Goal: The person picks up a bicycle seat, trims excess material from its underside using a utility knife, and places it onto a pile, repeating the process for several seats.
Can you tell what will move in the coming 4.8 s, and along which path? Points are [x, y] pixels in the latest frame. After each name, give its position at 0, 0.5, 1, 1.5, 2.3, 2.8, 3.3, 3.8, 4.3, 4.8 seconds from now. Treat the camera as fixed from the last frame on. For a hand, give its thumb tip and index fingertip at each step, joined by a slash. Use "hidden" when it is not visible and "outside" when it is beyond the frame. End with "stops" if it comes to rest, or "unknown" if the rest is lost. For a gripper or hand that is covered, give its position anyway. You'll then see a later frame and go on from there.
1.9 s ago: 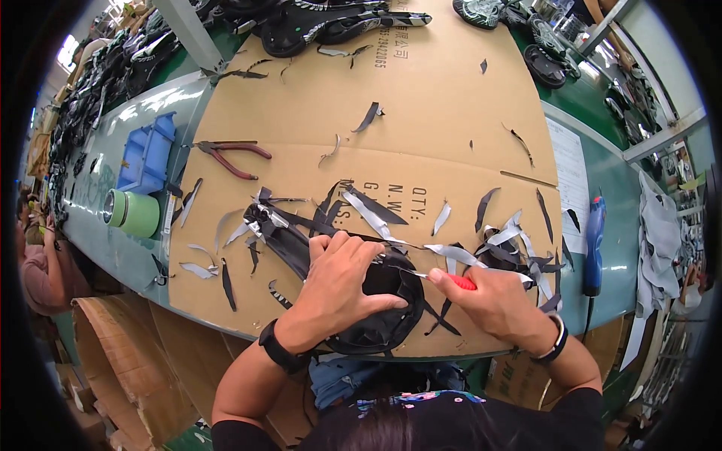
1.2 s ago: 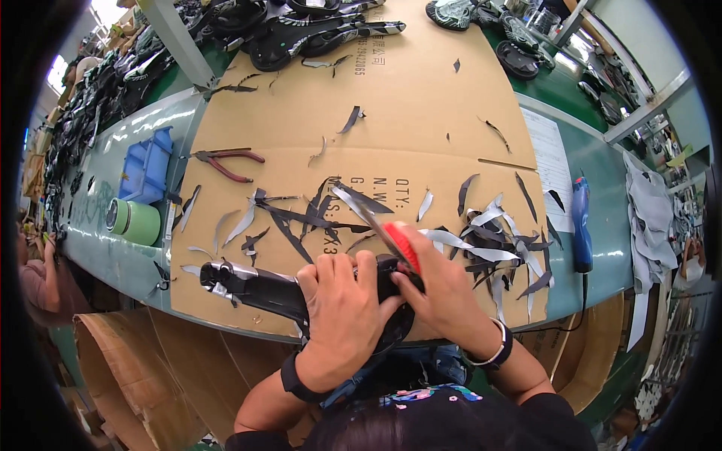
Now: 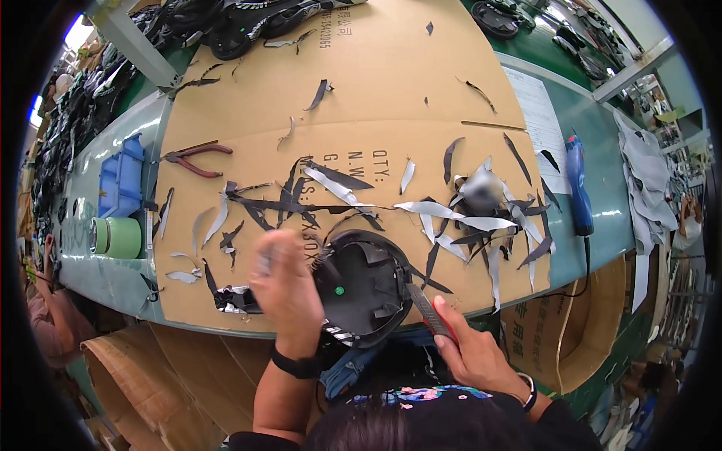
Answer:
red utility knife: [435, 319] [411, 279] [429, 344] [422, 252] [405, 191] [422, 241] [410, 232] [582, 135] [507, 46] [543, 24]
black bicycle seat: [336, 293] [326, 296] [342, 317] [346, 304] [386, 256] [392, 255] [383, 239] [182, 10] stops
black bicycle seat: [494, 19] [494, 19] [494, 19] [494, 19] [494, 19] [494, 19] [494, 19] [494, 19] [494, 19] outside
left hand: [304, 248]/[303, 241] [327, 290]/[323, 263] [336, 327]/[317, 318] [335, 321]/[312, 309] [358, 208]/[353, 217] [286, 189]/[299, 212] [276, 220]/[269, 202] [238, 14]/[258, 16] [370, 139]/[368, 143] [357, 114]/[365, 126]
right hand: [438, 338]/[438, 293] [426, 300]/[405, 263] [430, 359]/[430, 315] [395, 296]/[403, 246] [408, 227]/[395, 174] [428, 270]/[399, 220] [400, 256]/[400, 223] [568, 136]/[569, 121] [499, 38]/[504, 36] [527, 11]/[529, 12]

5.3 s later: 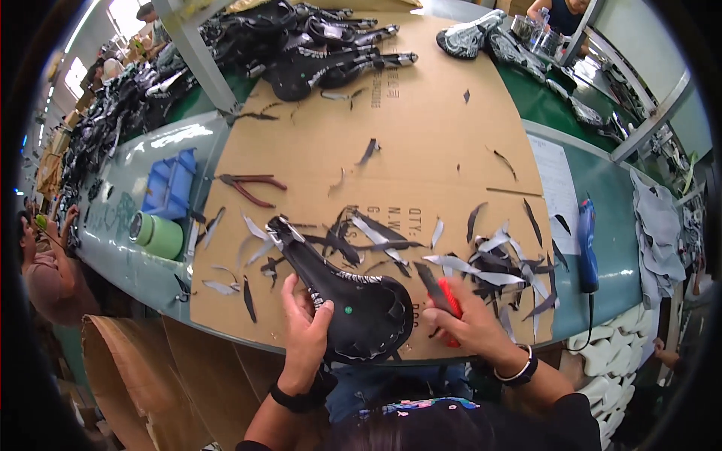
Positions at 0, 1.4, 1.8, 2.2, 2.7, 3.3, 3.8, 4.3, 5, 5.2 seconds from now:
red utility knife: [442, 299] [397, 291] [419, 280] [439, 316] [449, 349] [424, 344] [462, 364] [500, 259] [512, 192] [585, 131]
black bicycle seat: [344, 304] [326, 325] [347, 326] [357, 327] [363, 318] [360, 337] [380, 360] [411, 322] [299, 53] [327, 59]
left hand: [329, 299]/[297, 269] [397, 330]/[372, 297] [408, 306]/[398, 287] [403, 301]/[400, 296] [354, 270]/[349, 260] [356, 331]/[346, 311] [374, 372]/[350, 361] [388, 351]/[368, 349] [305, 70]/[304, 74] [363, 108]/[351, 100]
right hand: [428, 313]/[431, 293] [412, 306]/[413, 270] [426, 303]/[431, 263] [450, 335]/[436, 303] [447, 366]/[449, 328] [427, 364]/[429, 324] [445, 378]/[465, 341] [476, 287]/[496, 251] [518, 207]/[516, 178] [574, 134]/[577, 129]

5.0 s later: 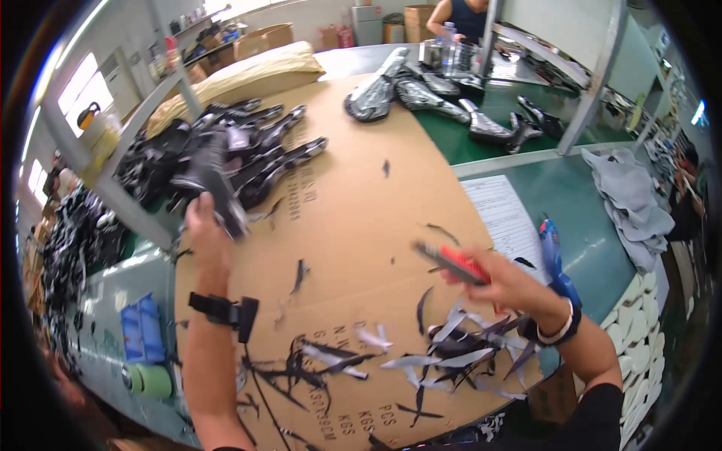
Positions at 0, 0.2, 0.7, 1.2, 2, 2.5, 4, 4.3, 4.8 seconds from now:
red utility knife: [457, 264] [523, 147] [506, 132] outside [429, 394] [443, 410] [454, 443] [439, 409] [422, 417]
black bicycle seat: [210, 178] [237, 173] stops
black bicycle seat: [486, 125] [486, 125] [482, 120] [337, 413] [330, 417] [332, 432] [358, 438] [358, 438] [353, 427]
left hand: [216, 202]/[219, 201] [284, 223]/[272, 213] [313, 267]/[312, 263] [283, 388]/[304, 383] [385, 424]/[353, 393] [388, 427]/[352, 405] [313, 407]/[313, 398] [311, 387]/[283, 359] [349, 422]/[340, 404]
right hand: [467, 278]/[458, 246] [513, 157]/[514, 148] [497, 124]/[495, 129] [414, 443]/[394, 440] [449, 405]/[407, 398] [435, 429]/[433, 398] outside/[453, 426] [454, 418]/[435, 397] [428, 430]/[415, 403]

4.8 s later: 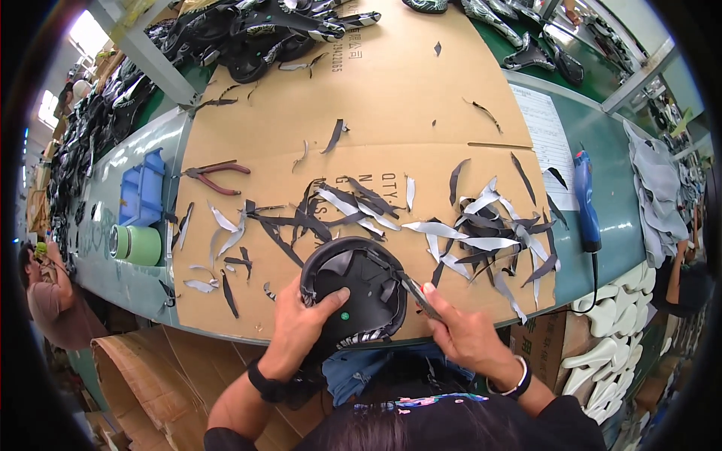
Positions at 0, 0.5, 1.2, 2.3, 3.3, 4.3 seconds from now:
red utility knife: [426, 304] [419, 259] [436, 179] [412, 227] [588, 128] [446, 135]
black bicycle seat: [350, 299] [377, 320] [378, 278] [387, 273] [217, 10] [217, 10]
black bicycle seat: [527, 55] [527, 55] [527, 55] [527, 55] [527, 55] [367, 143]
left hand: [346, 294]/[338, 273] [365, 337]/[345, 326] [421, 341]/[421, 343] [377, 227]/[373, 228] [208, 61]/[223, 60] [382, 161]/[369, 139]
right hand: [429, 326]/[424, 283] [413, 291]/[428, 243] [419, 217]/[419, 177] [444, 256]/[417, 214] [571, 140]/[579, 111] [413, 128]/[396, 119]

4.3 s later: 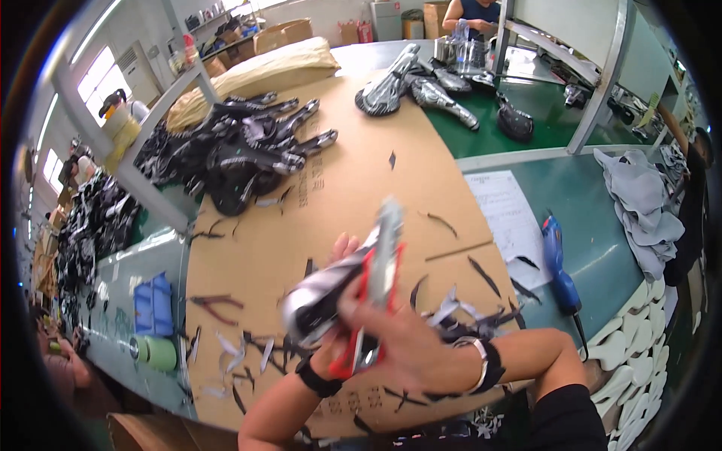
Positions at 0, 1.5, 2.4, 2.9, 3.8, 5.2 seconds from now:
red utility knife: [375, 295] [421, 385] [420, 372] [418, 405] [406, 386] [417, 395]
black bicycle seat: [327, 293] [318, 398] [333, 405] [342, 404] [335, 397] [301, 400]
left hand: [347, 297]/[340, 271] [366, 399]/[342, 373] [375, 385]/[372, 382] [350, 385]/[347, 382] [334, 395]/[331, 375] [296, 402]/[296, 388]
right hand: [344, 301]/[337, 286] [420, 407]/[411, 372] [429, 386]/[416, 358] [425, 423]/[422, 391] [429, 401]/[405, 375] [405, 430]/[400, 388]

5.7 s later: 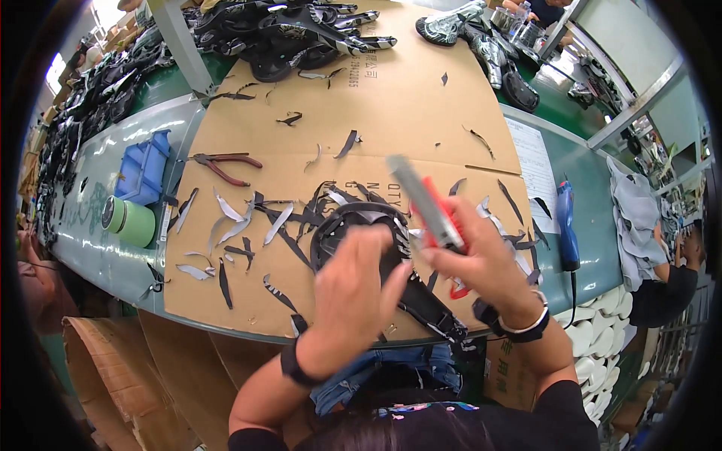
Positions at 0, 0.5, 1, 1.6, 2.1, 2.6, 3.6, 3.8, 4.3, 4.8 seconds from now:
red utility knife: [434, 216] [436, 246] [409, 234] [577, 155] [509, 83] [490, 75] [549, 145] [513, 222] [458, 282] [446, 280]
black bicycle seat: [378, 265] [386, 273] [372, 263] [286, 43] [286, 43] [254, 29] hidden hidden hidden hidden
black bicycle seat: [487, 54] [487, 54] [487, 54] [487, 54] [487, 54] [487, 54] [502, 69] [460, 145] [362, 296] [350, 293]
pile of black bicycle seats: [293, 36] [293, 36] [293, 36] [293, 36] [288, 31] [264, 27] stops
left hand: [402, 266]/[390, 240] [376, 209]/[379, 229] [299, 200]/[295, 192] [282, 41]/[294, 46] [379, 74]/[384, 58] [295, 43]/[301, 34] [347, 81]/[344, 98] [420, 152]/[427, 190] [355, 281]/[379, 244] [397, 311]/[378, 266]
right hand: [424, 255]/[424, 217] [441, 271]/[420, 226] [404, 269]/[415, 235] [564, 164]/[571, 145] [502, 89]/[512, 83] [487, 84]/[497, 76] [547, 132]/[526, 138] [511, 222]/[480, 228] [452, 293]/[451, 277] [454, 299]/[426, 273]

